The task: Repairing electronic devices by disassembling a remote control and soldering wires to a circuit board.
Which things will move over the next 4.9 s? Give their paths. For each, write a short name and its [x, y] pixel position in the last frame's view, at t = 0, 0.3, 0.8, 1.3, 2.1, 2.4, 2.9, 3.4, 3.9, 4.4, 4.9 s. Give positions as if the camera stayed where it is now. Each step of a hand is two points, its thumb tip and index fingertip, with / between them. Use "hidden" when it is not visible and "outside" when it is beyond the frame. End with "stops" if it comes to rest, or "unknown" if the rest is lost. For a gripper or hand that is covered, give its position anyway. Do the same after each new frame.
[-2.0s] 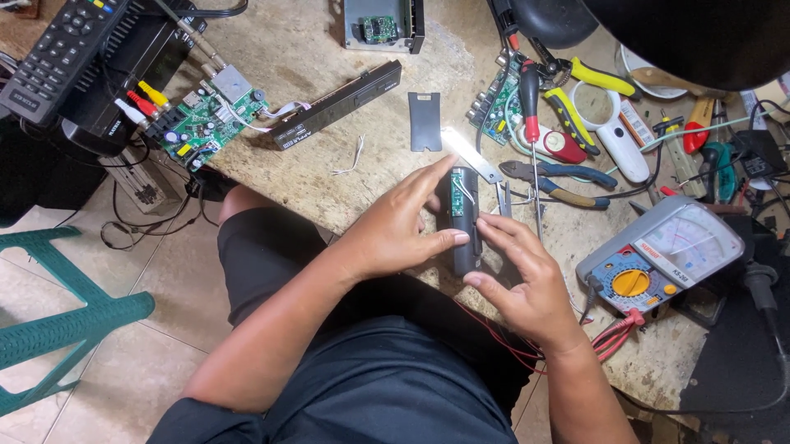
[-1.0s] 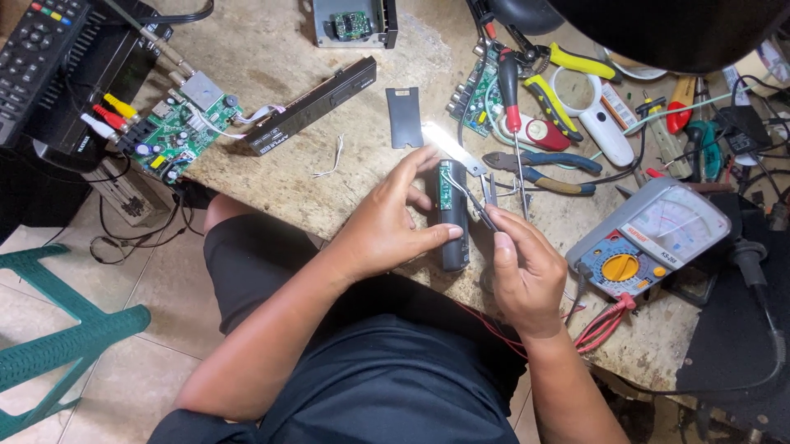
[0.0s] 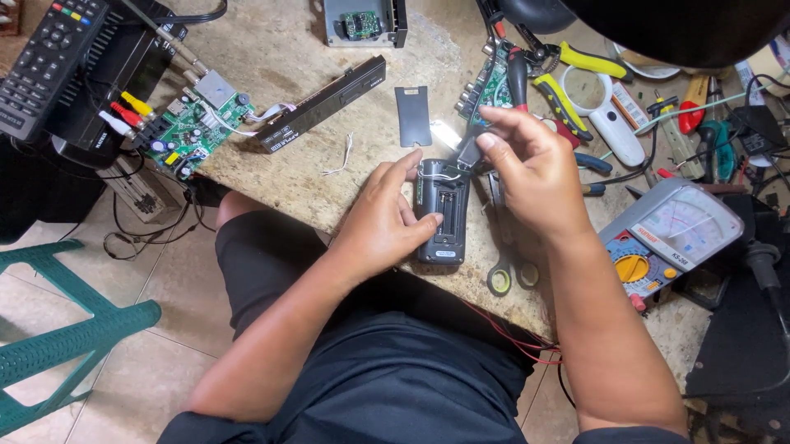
small flat black battery with white leads: [473, 148] [454, 165] [458, 170] [455, 140] [450, 152] stops
short white wire: [344, 157] [344, 157] [344, 157] [349, 153] [356, 147] [361, 152] [351, 155] [339, 159] [345, 157] [385, 196] [418, 224]
left hand: [434, 221]/[416, 153] [432, 224]/[402, 152] [347, 177]/[348, 155] [402, 154]/[420, 140] [348, 159]/[341, 158] [350, 161]/[343, 160] [356, 157]/[351, 158] [302, 167]/[315, 138] [296, 177]/[299, 148] [384, 195]/[388, 194] [413, 211]/[409, 209]
right hand: [483, 133]/[480, 106] [458, 122]/[458, 94] [493, 163]/[510, 119] [477, 144]/[492, 91] [476, 151]/[490, 112] [507, 161]/[522, 127] [447, 242]/[454, 220] [394, 182]/[393, 162] [378, 159]/[380, 153] [406, 211]/[409, 218] [427, 239]/[428, 244]

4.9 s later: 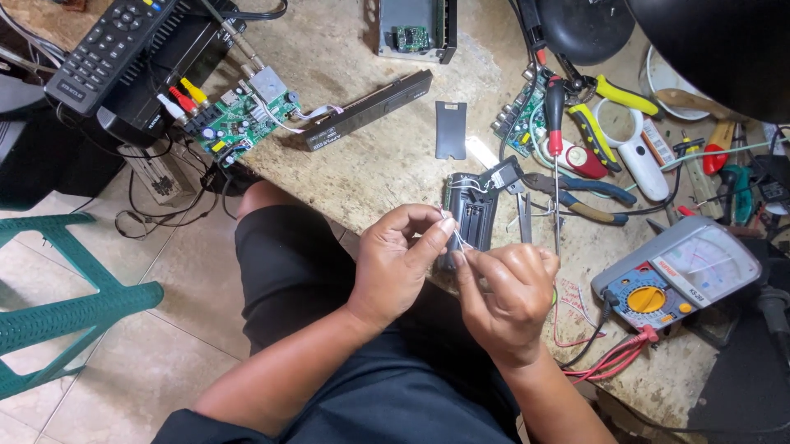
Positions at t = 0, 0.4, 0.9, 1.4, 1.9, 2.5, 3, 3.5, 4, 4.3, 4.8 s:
black remote control with small green circuit board: [470, 217] [470, 217] [470, 217] [470, 217] [478, 222] [514, 213] [532, 214] [526, 211] [513, 213] [504, 213] [506, 217]
small flat black battery with white leads: [504, 174] [504, 174] [504, 174] [504, 174] [504, 174] [504, 174] [527, 209] [546, 236] [560, 254] [561, 244] [540, 244]
short white wire: [456, 234] [443, 256] [461, 279] [459, 264] [452, 224] [498, 225] [504, 242] [501, 238] [500, 240] [495, 238] [493, 249]
left hand: [449, 222]/[444, 219] [442, 247]/[444, 240] [462, 283]/[469, 276] [452, 269]/[456, 263] [447, 237]/[448, 234] [490, 232]/[489, 231] [497, 249]/[496, 250] [493, 246]/[492, 247] [491, 249]/[490, 249] [488, 248]/[486, 247] [491, 256]/[489, 253]
right hand: [461, 251]/[462, 255] [480, 284]/[478, 280] [477, 272]/[470, 265] [468, 264]/[469, 264] [451, 285]/[474, 246] [453, 255]/[461, 245] [520, 244]/[557, 224] [536, 251]/[548, 225] [532, 257]/[552, 227] [574, 242]/[554, 233] [521, 253]/[545, 224]

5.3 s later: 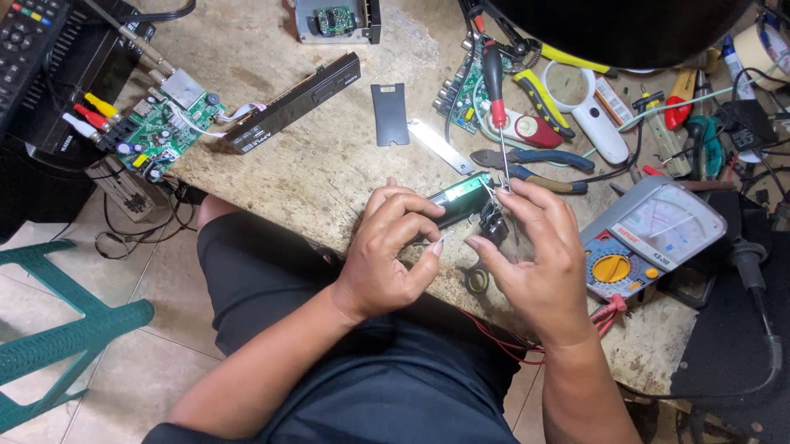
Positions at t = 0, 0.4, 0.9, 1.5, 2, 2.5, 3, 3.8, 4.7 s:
black remote control with small green circuit board: [449, 203] [450, 217] [455, 216] [457, 213] [457, 207] [461, 202] [459, 202] [467, 200] [471, 202]
short white wire: [441, 239] [447, 238] [457, 232] [459, 224] [457, 220] [456, 216] [457, 214] [433, 229] [438, 228]
left hand: [440, 244]/[436, 244] [443, 246]/[439, 246] [444, 233]/[451, 227] [450, 230]/[443, 231] [448, 224]/[445, 228] [449, 220]/[445, 222] [449, 218]/[446, 222] [452, 211]/[447, 217] [456, 213]/[447, 225]
right hand: [471, 236]/[500, 190] [459, 232]/[471, 194] [466, 224]/[474, 192] [469, 222]/[474, 189] [465, 216]/[476, 187] [464, 215]/[474, 207] [462, 215]/[470, 213] [474, 214]/[481, 213] [745, 314]/[739, 315]

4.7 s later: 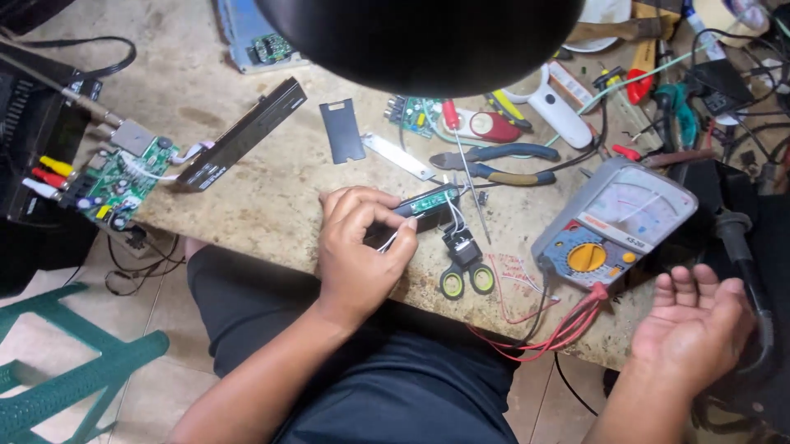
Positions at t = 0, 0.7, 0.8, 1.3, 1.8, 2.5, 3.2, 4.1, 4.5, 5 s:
short white wire: [391, 239] [382, 236] [382, 235] [384, 236] [385, 238] [387, 229] [383, 234] [415, 226] [384, 244] [380, 242]
grey and black soldering iron: [734, 238] [683, 259] [676, 261] [644, 274] [552, 262] [557, 257] [504, 168] [494, 164] [494, 164] [475, 172]
right hand: [733, 284]/[727, 285] [762, 338]/[729, 313] [759, 342]/[722, 315] [732, 346]/[702, 290] [615, 291]/[607, 271] [629, 291]/[617, 266] [462, 217]/[474, 200] [446, 207]/[466, 192] [450, 208]/[469, 190] [425, 228]/[442, 216]

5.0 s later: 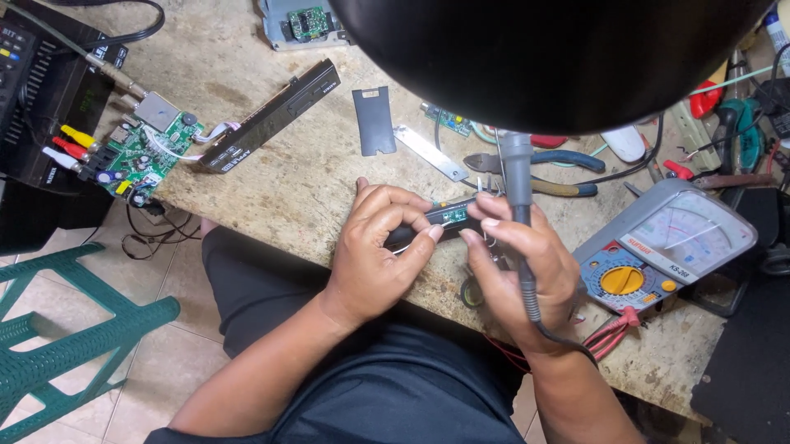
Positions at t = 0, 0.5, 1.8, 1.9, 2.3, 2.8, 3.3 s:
short white wire: [407, 247] [416, 236] [447, 226] [448, 225] [446, 226] [445, 225] hidden
grey and black soldering iron: [518, 183] [500, 180] [524, 182] [520, 184] [514, 185] [637, 233] [644, 280]
left hand: [439, 230]/[426, 234] [442, 233]/[430, 230] [440, 230]/[439, 222] stops
right hand: [458, 237]/[480, 229] [453, 232]/[470, 222] [454, 235]/[481, 227] [451, 237]/[476, 230] [452, 243]/[475, 233] [633, 287]/[671, 249] [670, 347]/[689, 314]

